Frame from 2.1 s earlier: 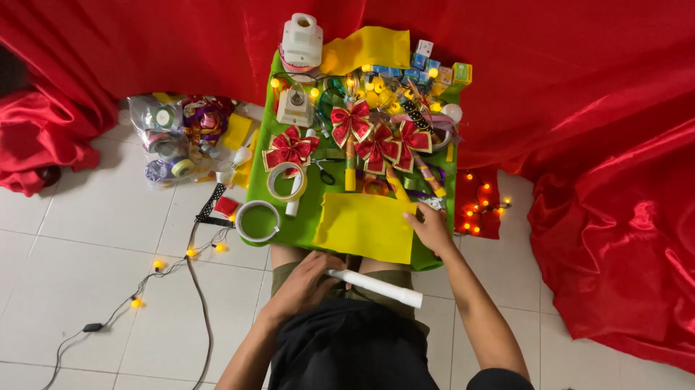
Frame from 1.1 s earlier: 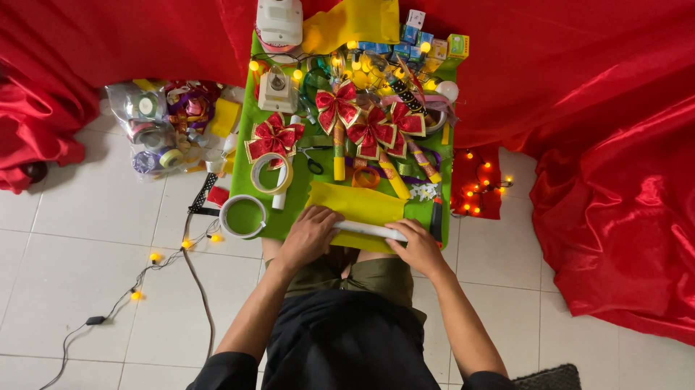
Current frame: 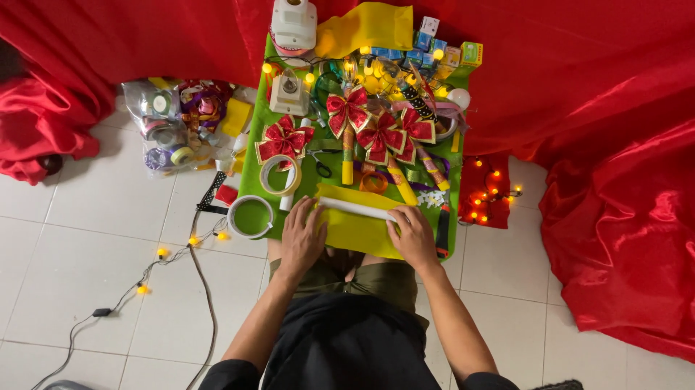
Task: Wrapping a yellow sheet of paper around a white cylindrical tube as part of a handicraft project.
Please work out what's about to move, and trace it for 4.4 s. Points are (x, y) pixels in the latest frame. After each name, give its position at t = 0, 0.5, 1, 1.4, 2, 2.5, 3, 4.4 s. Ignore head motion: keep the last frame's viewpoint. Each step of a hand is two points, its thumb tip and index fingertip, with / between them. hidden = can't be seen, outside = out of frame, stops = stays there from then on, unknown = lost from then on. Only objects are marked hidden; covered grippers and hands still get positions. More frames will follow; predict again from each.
yellow sheet of paper: (358, 224) (355, 222) (362, 234) (369, 243) (376, 244) (376, 244) (373, 243) (372, 248)
white cylindrical tube: (358, 209) (357, 211) (361, 221) (369, 227) (389, 224) (390, 223) (381, 225) (431, 193)
left hand: (325, 222)/(322, 206) (373, 251)/(377, 245) (378, 258)/(379, 260) (383, 279)/(379, 261) (362, 248)/(371, 238) (361, 248)/(369, 241) (350, 230)/(359, 220) (336, 225)/(342, 229)
right hand: (389, 219)/(390, 214) (389, 219)/(388, 211) (390, 229)/(389, 220) (393, 235)/(391, 225) (438, 247)/(439, 222) (441, 239)/(436, 232) (402, 240)/(398, 223) (442, 223)/(451, 214)

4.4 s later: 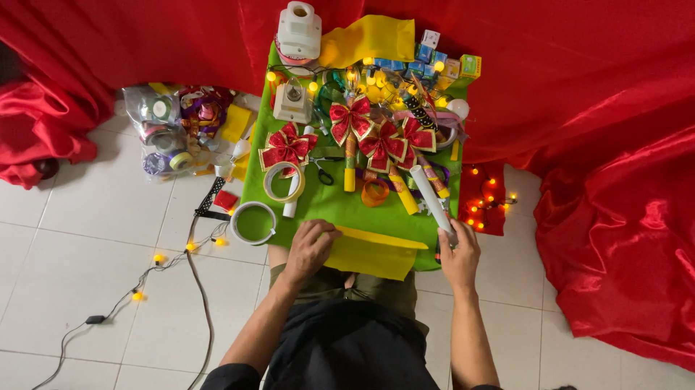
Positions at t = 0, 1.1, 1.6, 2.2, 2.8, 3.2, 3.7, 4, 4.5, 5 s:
yellow sheet of paper: (371, 252) (365, 260) (360, 269) (371, 252) (375, 254) (365, 264) (349, 215) stops
white cylindrical tube: (431, 199) (399, 220) stops
left hand: (336, 230)/(342, 233) (349, 257)/(347, 259) (354, 257)/(362, 256) (372, 258)/(361, 251) (371, 260)/(365, 248) (365, 260)/(356, 245) (315, 188)/(304, 182) (315, 189)/(304, 183) stops
right hand: (441, 229)/(449, 220) (400, 260)/(403, 240) (382, 254)/(382, 253) (377, 256)/(381, 254) (401, 242)/(398, 244) (425, 232)/(412, 236) (458, 229)/(457, 245) (434, 249)/(442, 253) (454, 214)/(447, 207) (449, 203)/(447, 201)

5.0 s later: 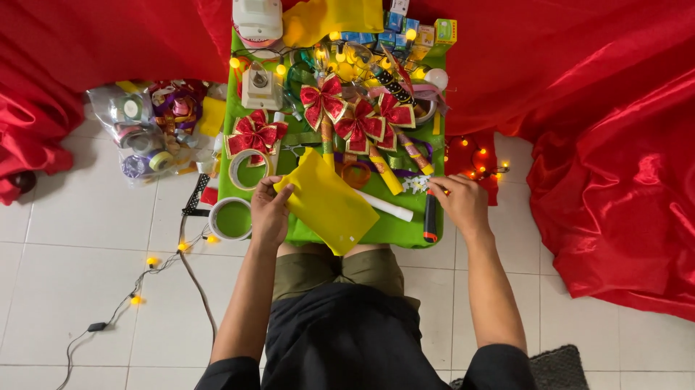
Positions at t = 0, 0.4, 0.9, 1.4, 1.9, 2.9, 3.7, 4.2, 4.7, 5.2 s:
yellow sheet of paper: (327, 203) (327, 203) (327, 202) (327, 204) (336, 215) (366, 220) (342, 239) (339, 236) (342, 237) (347, 237)
left hand: (291, 186)/(280, 181) (292, 186)/(281, 180) (291, 187)/(280, 180) (292, 187)/(281, 181) (324, 201)/(313, 190) (359, 254)/(356, 241) (354, 264)/(351, 247) (357, 264)/(352, 256) (368, 258)/(351, 267) (366, 259)/(357, 257)
right hand: (434, 184)/(431, 182) (432, 182)/(425, 175) (431, 182)/(426, 178) (411, 202)/(409, 194) (357, 229)/(353, 200) (387, 231)/(383, 219) (368, 251)/(366, 247) (374, 250)/(367, 247) (371, 250)/(368, 257) (374, 253)/(372, 258)

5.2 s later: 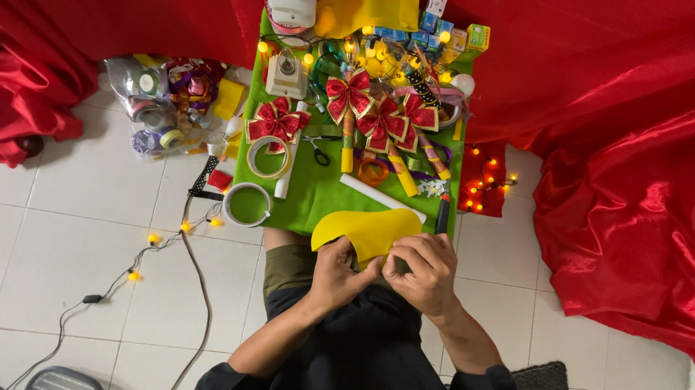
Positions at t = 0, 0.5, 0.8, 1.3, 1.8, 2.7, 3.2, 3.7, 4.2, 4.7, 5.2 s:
yellow sheet of paper: (366, 232) (355, 237) (353, 233) (351, 231) (344, 225) (343, 226) (343, 224) (341, 223) (341, 221) (347, 225) (357, 222)
left hand: (383, 255)/(375, 253) (372, 251)/(366, 239) (363, 249)/(359, 236) (359, 246)/(354, 237) (353, 239)/(345, 229) (353, 239)/(346, 228) (353, 237)/(347, 226) (353, 239)/(347, 226) (351, 236)/(345, 225) (355, 235)/(354, 227) (356, 236)/(359, 230)
right hand: (393, 250)/(390, 256) (426, 237)/(418, 236) (433, 225)/(442, 236) (440, 210)/(448, 215) (452, 197)/(449, 197) (448, 185)/(444, 178) (447, 187)/(438, 182) (436, 189)/(433, 184) (439, 188)/(436, 180) (379, 249)/(378, 237) (380, 243)/(379, 235)

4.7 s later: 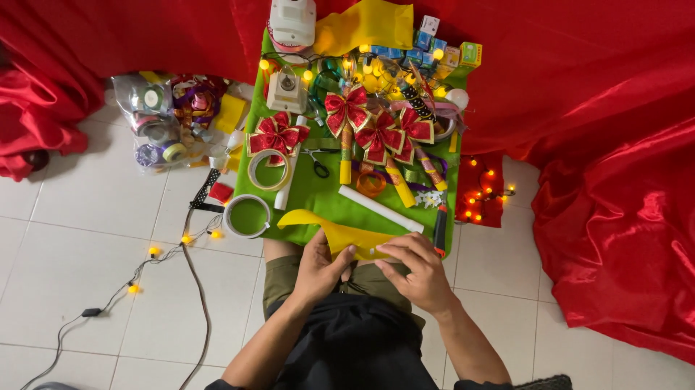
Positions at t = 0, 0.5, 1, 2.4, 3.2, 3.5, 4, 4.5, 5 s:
left hand: (354, 247)/(353, 240) (355, 248)/(357, 242) (355, 248)/(359, 241) (332, 244)/(333, 235) (336, 243)/(338, 235) (339, 244)/(341, 233) stops
right hand: (377, 260)/(376, 249) (378, 255)/(376, 247) (380, 252)/(379, 251) (431, 214)/(429, 205) (432, 209)/(428, 200) (429, 204)/(429, 202) (432, 201)/(430, 199) (434, 204)/(431, 198) (438, 205)/(430, 199)

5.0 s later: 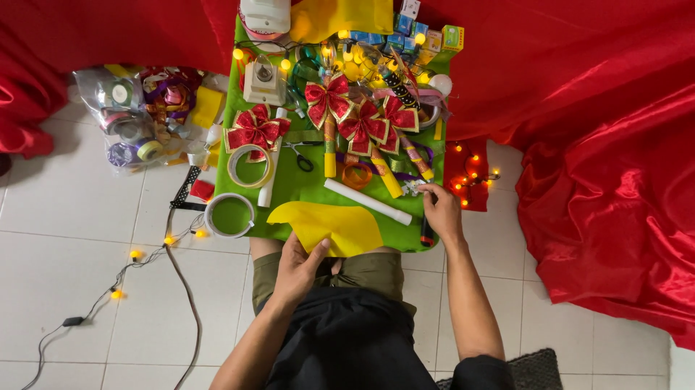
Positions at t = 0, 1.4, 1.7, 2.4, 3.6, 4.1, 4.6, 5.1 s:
yellow sheet of paper: (328, 226) (382, 235) (381, 229) (331, 217) (338, 217) (338, 217) (338, 217) (346, 216)
left hand: (332, 237)/(332, 228) (325, 224)/(321, 207) (323, 236)/(319, 205) (330, 290)/(340, 291) (342, 266)/(340, 260) (345, 264)/(342, 260) (320, 317)/(339, 293) (314, 206)/(318, 188)
right hand: (427, 196)/(418, 190) (430, 252)/(423, 229) (426, 236)/(425, 224) (374, 244)/(377, 251) (403, 228)/(388, 213) (399, 226)/(386, 207) (415, 223)/(410, 205) (384, 228)/(380, 211)

